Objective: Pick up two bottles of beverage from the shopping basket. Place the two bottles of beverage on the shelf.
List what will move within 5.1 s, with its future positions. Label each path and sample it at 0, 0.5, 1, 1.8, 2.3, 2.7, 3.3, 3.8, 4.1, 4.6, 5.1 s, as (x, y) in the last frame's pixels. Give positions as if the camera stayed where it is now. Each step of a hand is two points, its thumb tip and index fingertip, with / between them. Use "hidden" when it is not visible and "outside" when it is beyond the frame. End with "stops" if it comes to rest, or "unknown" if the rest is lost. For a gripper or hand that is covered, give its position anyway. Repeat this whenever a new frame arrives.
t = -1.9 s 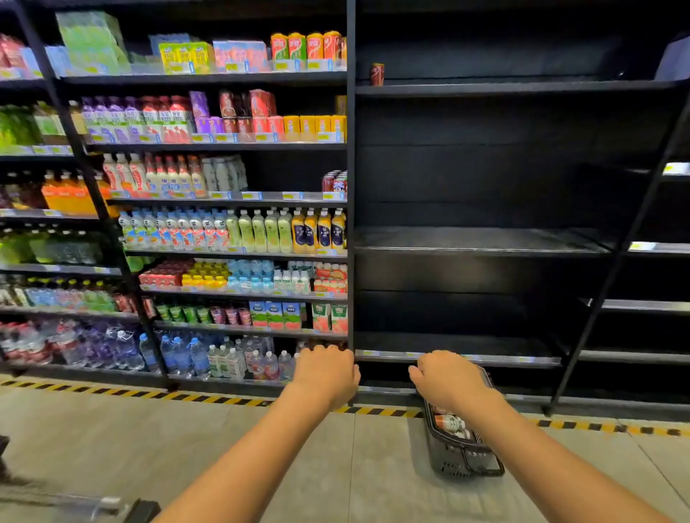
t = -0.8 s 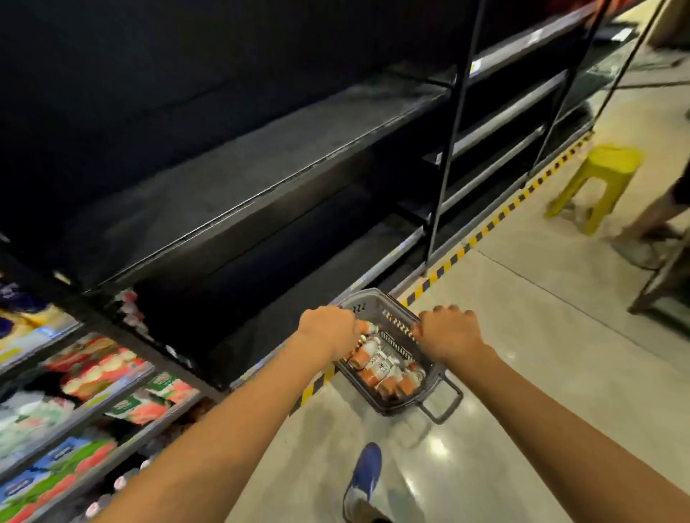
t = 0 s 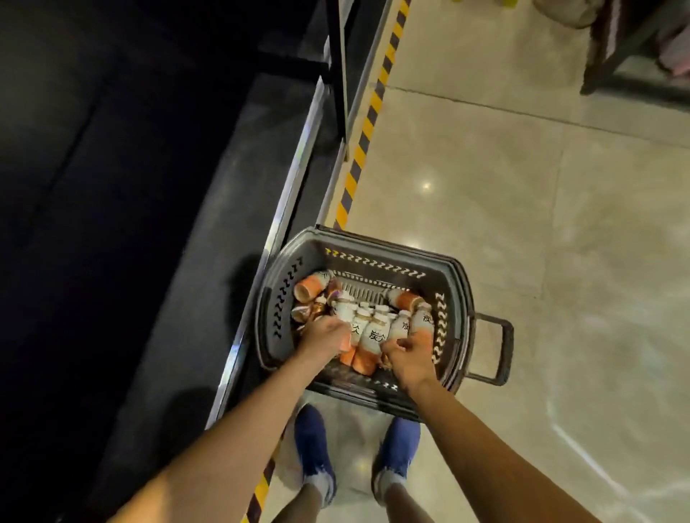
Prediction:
white and orange latte bottle: (372, 343) (373, 333) (378, 324) hidden hidden hidden hidden hidden hidden hidden hidden
left hand: (347, 326)/(349, 329) (361, 316)/(332, 315) (355, 314)/(336, 306) unknown
right hand: (373, 341)/(389, 345) (360, 323)/(387, 341) (361, 312)/(377, 315) unknown

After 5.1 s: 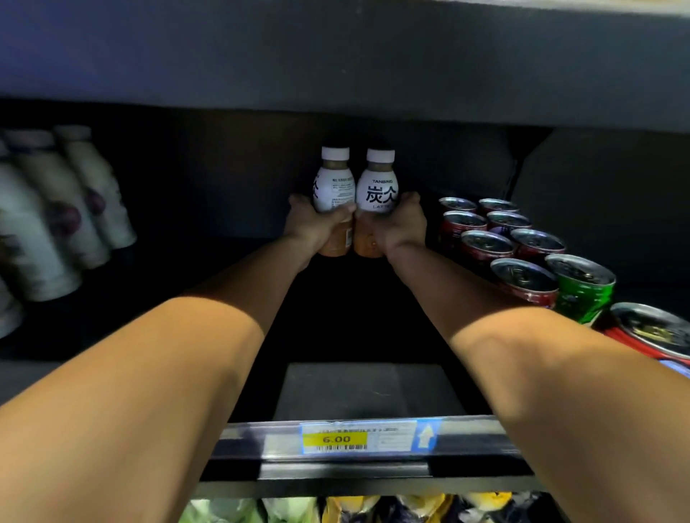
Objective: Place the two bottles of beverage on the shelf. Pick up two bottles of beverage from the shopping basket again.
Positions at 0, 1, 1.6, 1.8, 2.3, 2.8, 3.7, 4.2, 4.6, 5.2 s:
left hand: (359, 203)/(319, 203) (373, 241)/(354, 246) unknown
right hand: (356, 207)/(393, 200) (408, 221)/(421, 216) unknown

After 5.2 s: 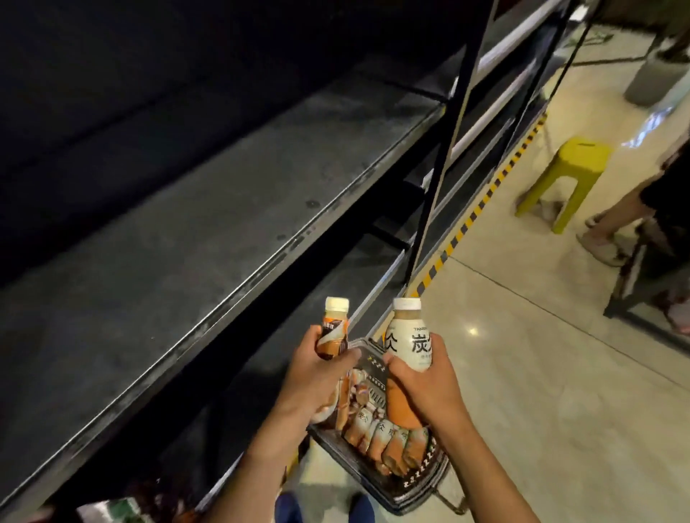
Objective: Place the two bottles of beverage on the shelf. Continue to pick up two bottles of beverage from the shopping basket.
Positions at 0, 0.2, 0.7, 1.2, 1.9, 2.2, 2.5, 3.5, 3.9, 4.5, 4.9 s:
brown Nescafe coffee bottle: (332, 361) (213, 419) hidden hidden hidden hidden hidden hidden hidden hidden hidden
white and orange latte bottle: (408, 363) (330, 368) hidden hidden hidden hidden hidden hidden hidden hidden hidden
left hand: (360, 352)/(347, 342) (265, 377)/(249, 375) unknown
right hand: (384, 356)/(409, 337) (306, 366)/(329, 325) unknown

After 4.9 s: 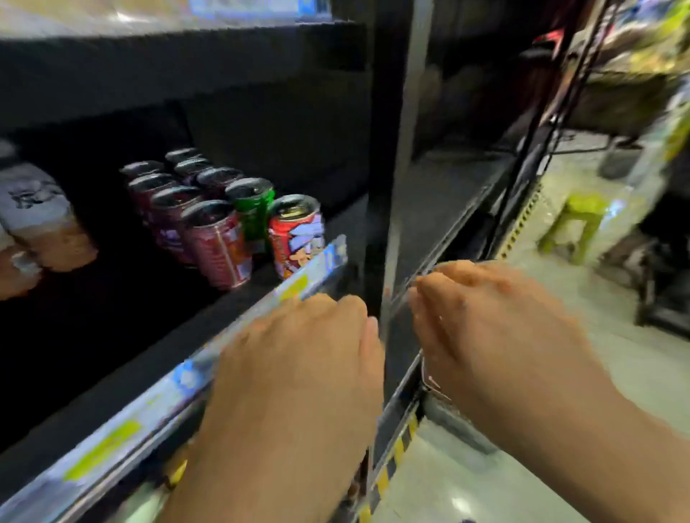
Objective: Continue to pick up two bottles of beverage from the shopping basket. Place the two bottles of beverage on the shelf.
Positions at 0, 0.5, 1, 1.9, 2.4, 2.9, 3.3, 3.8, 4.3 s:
white and orange latte bottle: hidden hidden (505, 317) (447, 367) (450, 371) (486, 348) (554, 269) (584, 223) (500, 242)
white and orange latte bottle: hidden hidden (528, 343) (462, 402) (462, 404) (516, 363) (591, 289) (626, 230) (514, 225)
left hand: (366, 310)/(355, 342) (605, 274)/(598, 283) (519, 333)/(514, 336) (450, 381)/(447, 364) (456, 379)/(445, 368) (494, 354)/(480, 350) (573, 270)/(551, 277) (614, 227)/(583, 221) (542, 241)/(482, 229)
right hand: (416, 292)/(432, 325) (646, 313)/(663, 316) (561, 350)/(559, 352) (450, 394)/(469, 403) (454, 386)/(462, 402) (507, 352)/(511, 358) (581, 277)/(585, 281) (611, 216)/(610, 217) (531, 212)/(498, 212)

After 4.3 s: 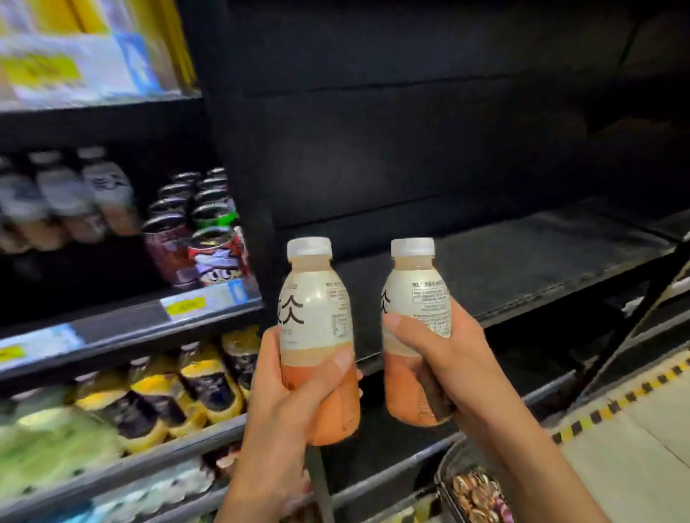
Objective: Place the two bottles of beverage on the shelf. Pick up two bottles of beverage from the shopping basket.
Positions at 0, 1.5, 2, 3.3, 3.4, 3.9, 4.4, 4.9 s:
white and orange latte bottle: (317, 342) (31, 228) (54, 216) (59, 211) (61, 212) (45, 213) (45, 213) hidden
white and orange latte bottle: (416, 332) (83, 221) (99, 209) (103, 204) (104, 205) (90, 206) (90, 206) hidden
left hand: (353, 363)/(324, 320) (50, 243)/(24, 221) (73, 229)/(34, 208) (81, 222)/(45, 204) (82, 221)/(45, 204) (6, 235)/(17, 241) (163, 399)/(138, 402) (570, 477)/(554, 471)
right hand: (392, 324)/(396, 309) (31, 230)/(61, 219) (59, 218)/(109, 195) (75, 211)/(119, 193) (77, 212)/(122, 193) (38, 207)/(78, 202) (212, 371)/(259, 405) outside

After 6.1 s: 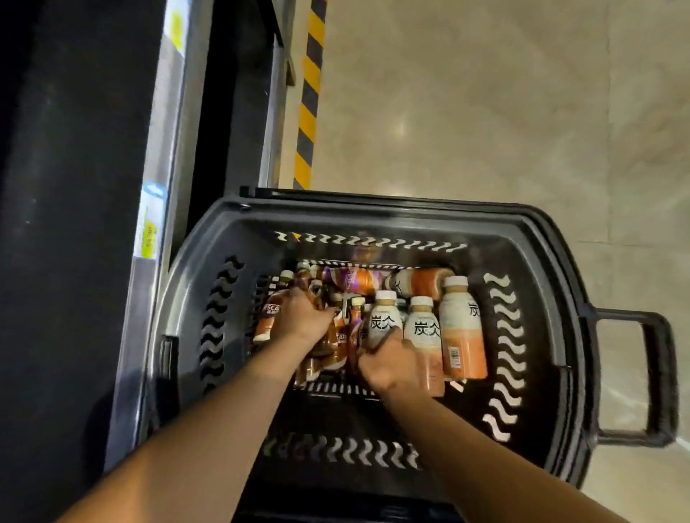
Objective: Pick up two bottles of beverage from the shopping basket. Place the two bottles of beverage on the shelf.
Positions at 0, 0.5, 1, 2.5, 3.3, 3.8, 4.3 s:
white and orange latte bottle: (384, 332) (366, 297) (401, 316) hidden hidden hidden hidden
left hand: (333, 309)/(310, 300) (330, 287)/(302, 293) (355, 307)/(322, 299) unknown
right hand: (357, 352)/(389, 331) (339, 307)/(381, 296) (367, 316)/(400, 309) unknown

